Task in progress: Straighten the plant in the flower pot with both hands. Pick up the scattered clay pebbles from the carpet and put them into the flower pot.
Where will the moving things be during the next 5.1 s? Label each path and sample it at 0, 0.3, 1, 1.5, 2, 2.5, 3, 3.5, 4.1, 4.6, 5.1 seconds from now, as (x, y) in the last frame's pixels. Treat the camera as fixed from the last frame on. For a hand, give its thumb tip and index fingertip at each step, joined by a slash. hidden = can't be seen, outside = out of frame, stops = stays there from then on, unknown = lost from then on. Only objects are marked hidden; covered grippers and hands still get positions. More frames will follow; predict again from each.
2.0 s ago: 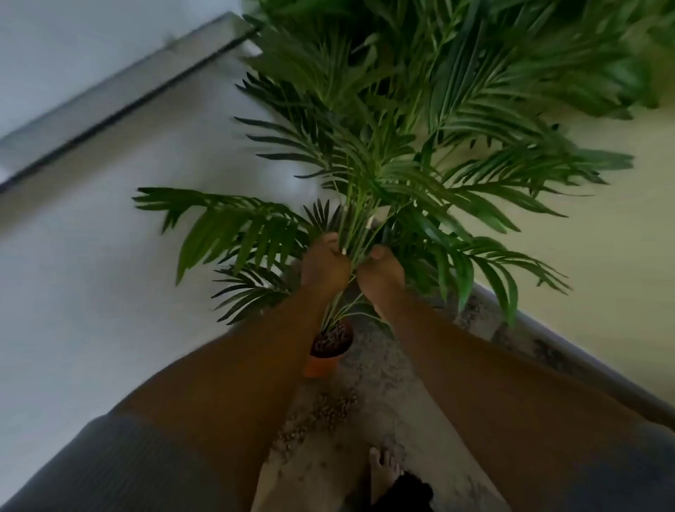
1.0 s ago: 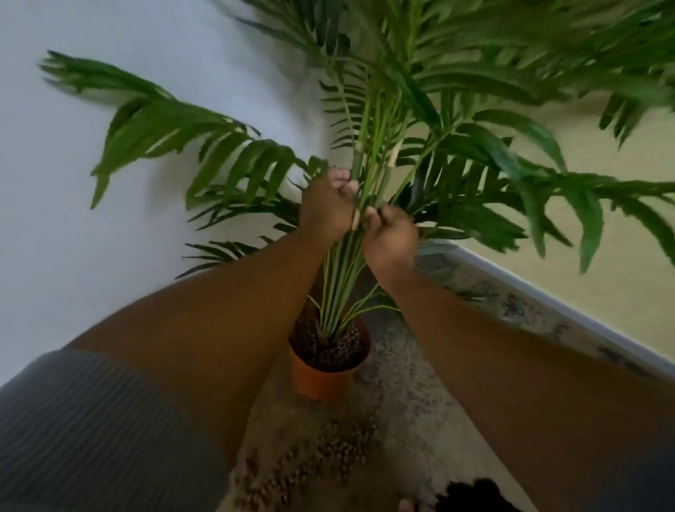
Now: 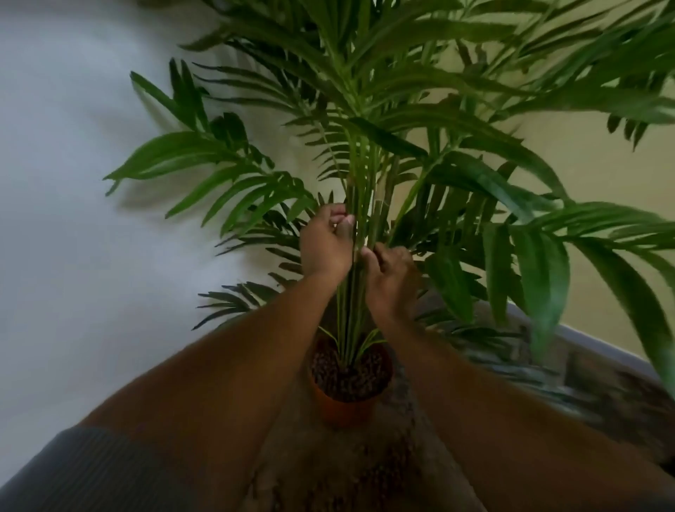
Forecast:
potted green palm plant: (364, 222) (358, 232) (356, 241) (352, 271) stops
handful of brown clay pebbles: hidden hidden hidden hidden hidden (231, 497) (240, 462) (234, 475) (252, 492) (271, 509) (285, 484)
left hand: (348, 215)/(345, 207) (340, 226)/(342, 220) (330, 257)/(333, 240) (289, 374)/(297, 357) (221, 470)/(216, 449) (209, 503)/(195, 482) (235, 449)/(220, 414) (218, 446)/(219, 438) (227, 496)/(229, 495) outside/(233, 511) (243, 458)/(254, 450)
right hand: (369, 248)/(370, 250) (361, 262)/(364, 259) (358, 292)/(363, 280) (318, 400)/(317, 367) (246, 469)/(252, 447) (228, 500)/(232, 480) (229, 475)/(234, 451) (227, 484)/(228, 482) (252, 493)/(251, 482) (260, 505)/(258, 501) (292, 466)/(281, 461)

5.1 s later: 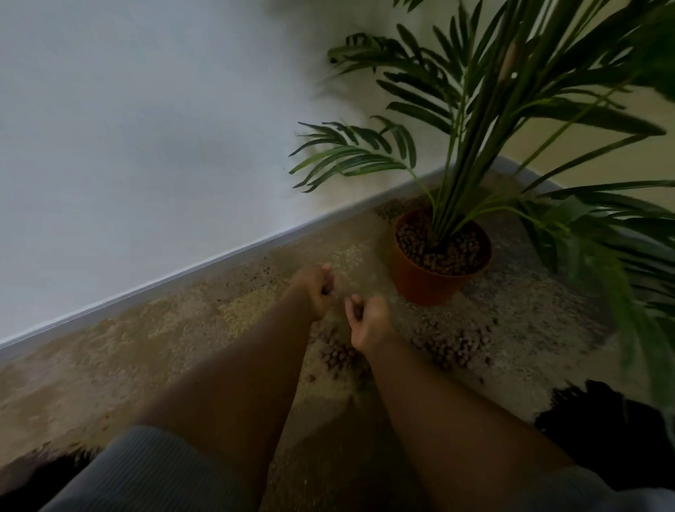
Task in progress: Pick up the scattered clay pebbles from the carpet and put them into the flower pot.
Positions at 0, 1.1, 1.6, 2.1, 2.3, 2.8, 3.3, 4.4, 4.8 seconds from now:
handful of brown clay pebbles: hidden hidden (342, 351) (315, 322) (309, 322) (306, 321) (314, 324) hidden hidden

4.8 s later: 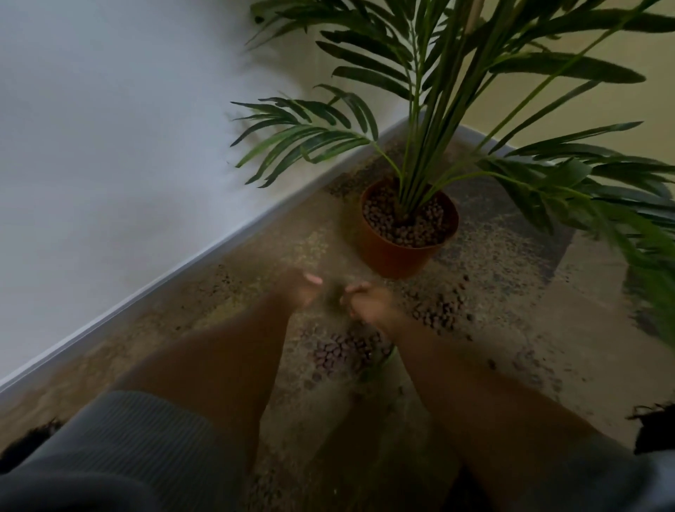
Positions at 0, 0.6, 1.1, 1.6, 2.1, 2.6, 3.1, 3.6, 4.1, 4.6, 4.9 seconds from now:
handful of brown clay pebbles: (332, 354) (314, 340) (309, 341) (311, 340) (350, 345) (372, 317) (398, 239) hidden hidden hidden hidden
left hand: (316, 293)/(319, 286) (306, 349)/(304, 341) (300, 357)/(302, 347) (292, 353)/(292, 348) (323, 324)/(321, 331) (346, 280)/(360, 286) (355, 216)/(375, 212) (355, 211)/(369, 209) (328, 322)/(332, 309) (323, 358)/(328, 340) (321, 341)/(327, 339)
right hand: (341, 300)/(343, 298) (312, 357)/(308, 324) (320, 357)/(320, 339) (323, 361)/(320, 342) (346, 335)/(346, 332) (372, 303)/(364, 298) (416, 227)/(399, 220) (426, 222)/(409, 222) (363, 297)/(364, 299) (350, 312)/(361, 291) (357, 313)/(354, 310)

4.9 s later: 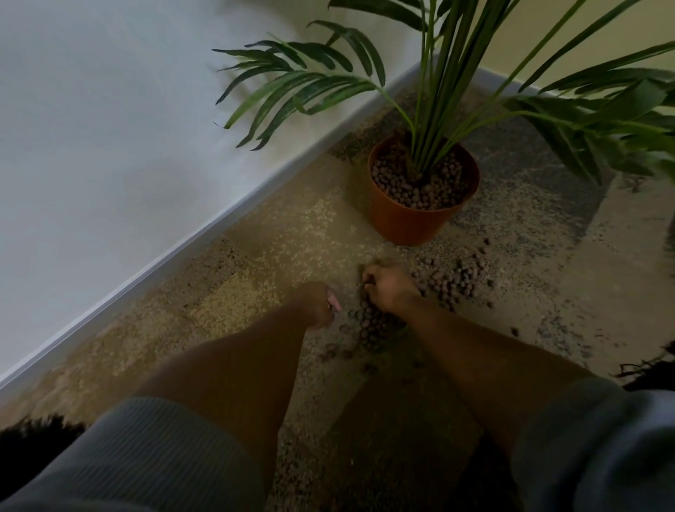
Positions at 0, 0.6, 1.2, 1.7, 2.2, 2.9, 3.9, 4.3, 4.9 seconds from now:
handful of brown clay pebbles: (363, 293) (348, 293) (392, 241) hidden hidden hidden hidden hidden hidden
handful of brown clay pebbles: hidden hidden (365, 327) (365, 327) (365, 327) (338, 327) (349, 316) (353, 296) (412, 200)
left hand: (332, 314)/(339, 312) (340, 298)/(344, 292) (334, 217)/(351, 213) (374, 161)/(390, 174) (360, 258)/(366, 261) (330, 364)/(327, 328) (336, 331)/(340, 322) (348, 279)/(363, 288) (362, 172)/(383, 175)
right hand: (368, 284)/(365, 280) (351, 290)/(350, 285) (402, 212)/(379, 220) (454, 178)/(426, 179) (378, 254)/(369, 251) (341, 334)/(333, 306) (353, 300)/(349, 296) (365, 274)/(364, 275) (431, 187)/(417, 173)

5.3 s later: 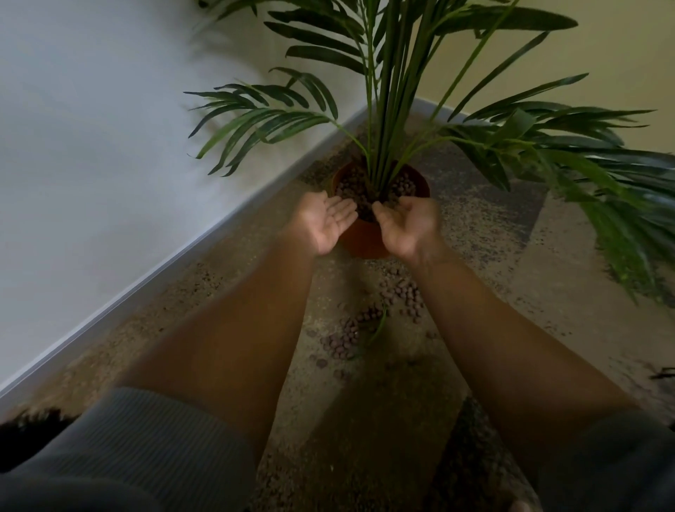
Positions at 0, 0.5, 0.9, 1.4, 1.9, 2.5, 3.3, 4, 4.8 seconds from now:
handful of brown clay pebbles: (340, 344) (340, 344) (329, 338) (327, 343) (328, 336) (350, 321) (360, 258) hidden hidden
left hand: (327, 196)/(343, 202) (323, 314)/(325, 300) (323, 372)/(323, 327) (322, 356)/(317, 346) (315, 366)/(316, 352) (308, 360)/(308, 353) (303, 246)/(315, 245) (330, 183)/(346, 190) (332, 362)/(320, 322)
right hand: (399, 202)/(388, 201) (341, 302)/(340, 303) (332, 359)/(323, 315) (325, 348)/(321, 334) (327, 342)/(326, 333) (346, 314)/(342, 308) (371, 238)/(351, 241) (394, 200)/(384, 198) (361, 338)/(384, 338)

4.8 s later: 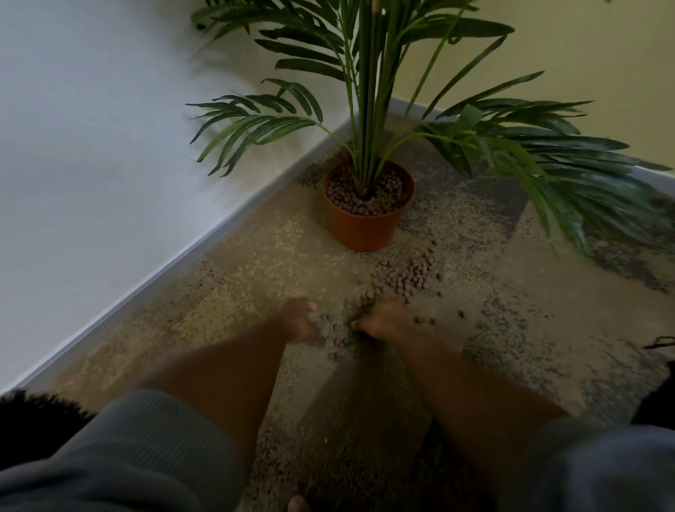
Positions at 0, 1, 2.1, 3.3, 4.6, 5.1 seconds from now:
handful of brown clay pebbles: (343, 334) (348, 343) (348, 345) (374, 235) hidden hidden
left hand: (325, 345)/(315, 311) (340, 366)/(335, 339) (339, 349)/(342, 342) (320, 227)/(338, 218) (352, 310)/(347, 294) (358, 363)/(334, 308)
right hand: (352, 322)/(375, 323) (362, 359)/(354, 353) (350, 358)/(354, 351) (389, 210)/(369, 218) (357, 304)/(357, 298) (354, 332)/(339, 298)

